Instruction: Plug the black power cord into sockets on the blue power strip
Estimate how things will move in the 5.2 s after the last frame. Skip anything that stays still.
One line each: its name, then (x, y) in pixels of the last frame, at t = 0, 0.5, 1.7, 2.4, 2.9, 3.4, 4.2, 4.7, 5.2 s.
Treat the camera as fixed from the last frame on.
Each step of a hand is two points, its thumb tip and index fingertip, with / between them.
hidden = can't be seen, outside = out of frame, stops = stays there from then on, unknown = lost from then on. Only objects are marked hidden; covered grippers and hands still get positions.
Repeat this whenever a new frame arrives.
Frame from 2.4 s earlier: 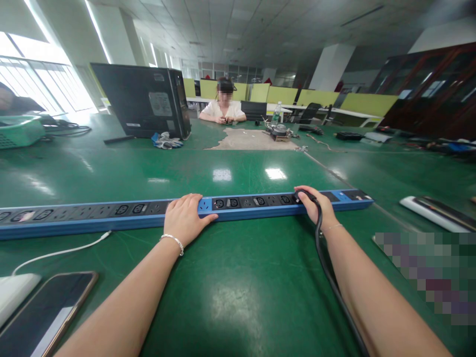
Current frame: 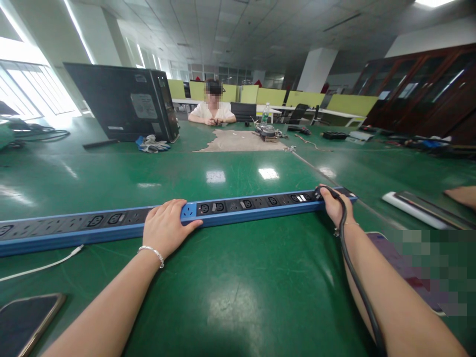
black power cord with plug: (347, 258) (345, 262) (362, 259) (357, 262) (356, 263) (353, 264) (356, 264) (348, 264) (347, 264)
right hand: (322, 188)/(318, 187) (318, 192)/(314, 189) (350, 187)/(341, 183) (333, 188)/(331, 188) (329, 191)/(327, 189) (329, 193)/(328, 190) (336, 188)/(333, 188) (322, 190)/(322, 188) (321, 191)/(320, 189)

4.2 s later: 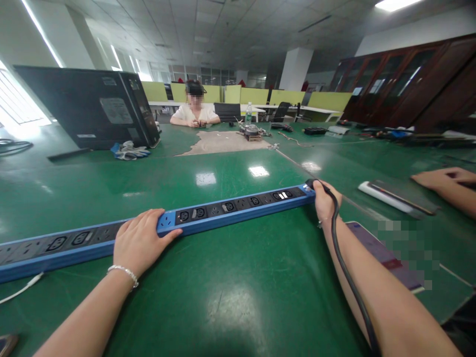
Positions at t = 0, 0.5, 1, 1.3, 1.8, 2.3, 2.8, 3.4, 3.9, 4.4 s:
black power cord with plug: (338, 255) (331, 256) (330, 256) (326, 258) (325, 260) (330, 257) (301, 258) (290, 258) (284, 259) (284, 261)
right hand: (315, 183)/(313, 183) (303, 185)/(303, 183) (302, 187)/(302, 185) (301, 191)/(301, 187) (301, 191)/(302, 187) (307, 184)/(304, 183) (273, 191)/(270, 186) (271, 193)/(269, 188) (269, 196)/(268, 190) (269, 199)/(267, 191)

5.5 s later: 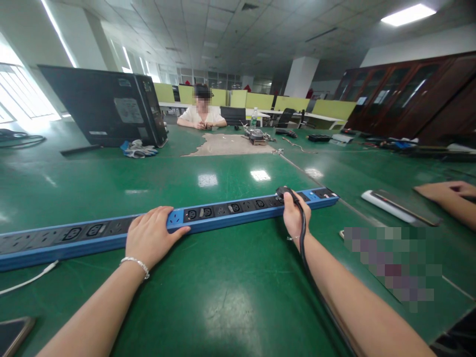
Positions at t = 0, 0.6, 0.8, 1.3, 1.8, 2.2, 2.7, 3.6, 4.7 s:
black power cord with plug: (303, 258) (248, 259) (248, 258) (238, 261) (230, 265) (226, 271) (229, 271) (223, 266) (222, 270)
left hand: (186, 225)/(172, 209) (187, 225)/(173, 209) (187, 225)/(174, 209) (187, 225)/(174, 209) (187, 225)/(173, 209) (187, 225)/(173, 209) (187, 225)/(174, 209) (220, 218)/(222, 201) (225, 211)/(225, 203)
right hand: (284, 195)/(282, 191) (226, 199)/(225, 197) (228, 199)/(226, 196) (218, 201)/(219, 196) (218, 201)/(219, 194) (218, 207)/(216, 198) (219, 211)/(217, 200) (236, 205)/(230, 197) (233, 207)/(226, 203)

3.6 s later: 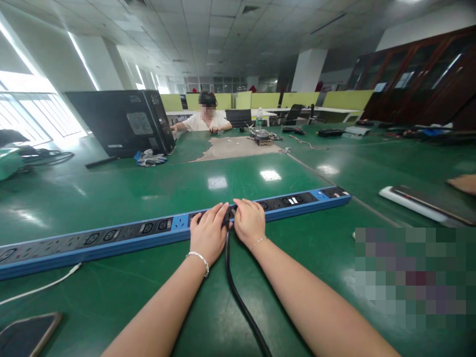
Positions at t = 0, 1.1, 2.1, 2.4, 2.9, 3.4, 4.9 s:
black power cord with plug: (228, 270) (226, 274) (143, 281) (147, 281) (155, 287) (165, 291) (133, 289)
left hand: (223, 222)/(225, 205) (227, 215)/(228, 207) (165, 213)/(165, 206) (174, 214)/(175, 206) (179, 219)/(178, 209) (183, 225)/(183, 214) (119, 219)/(115, 210)

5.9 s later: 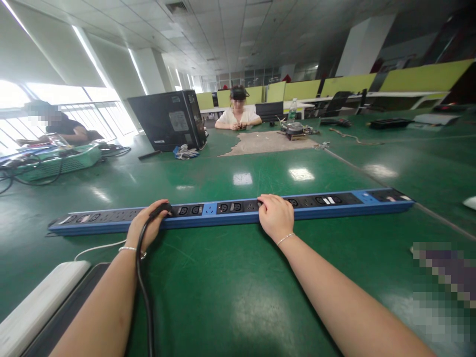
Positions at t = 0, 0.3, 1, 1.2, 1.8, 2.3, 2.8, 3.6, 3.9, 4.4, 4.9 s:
black power cord with plug: (138, 268) (140, 268) (146, 272) (146, 268) (133, 259) (181, 261) (186, 263) (193, 268) (196, 263) (199, 272) (200, 269)
left hand: (165, 210)/(166, 201) (167, 212)/(168, 202) (170, 214)/(171, 205) (170, 213)/(170, 205) (154, 205)/(152, 197) (206, 205)/(206, 196) (209, 208)/(209, 199) (209, 212)/(211, 201) (211, 214)/(209, 198) (200, 215)/(204, 204) (202, 213)/(205, 203)
right hand: (264, 205)/(257, 200) (264, 205)/(257, 200) (264, 205)/(257, 200) (264, 205)/(257, 200) (264, 205)/(257, 200) (263, 204)/(257, 200) (263, 205)/(256, 200) (264, 205)/(256, 200) (252, 209)/(245, 200) (201, 214)/(199, 203) (207, 211)/(203, 200)

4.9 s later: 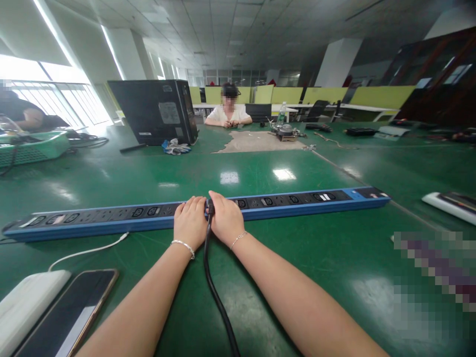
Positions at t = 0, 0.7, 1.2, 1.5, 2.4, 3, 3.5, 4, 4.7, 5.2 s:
black power cord with plug: (207, 270) (288, 262) (274, 261) (266, 262) (256, 266) (256, 268) (258, 265) (306, 258) (329, 267) (330, 271)
left hand: (205, 212)/(207, 201) (221, 217)/(207, 200) stops
right hand: (212, 209)/(206, 198) (261, 188)/(254, 191) (252, 193)/(247, 194) (251, 194)/(245, 194) (252, 201)/(249, 195) (252, 202)/(249, 195) (253, 199)/(254, 197) (299, 184)/(297, 180) (305, 194)/(302, 192) (306, 197)/(304, 191)

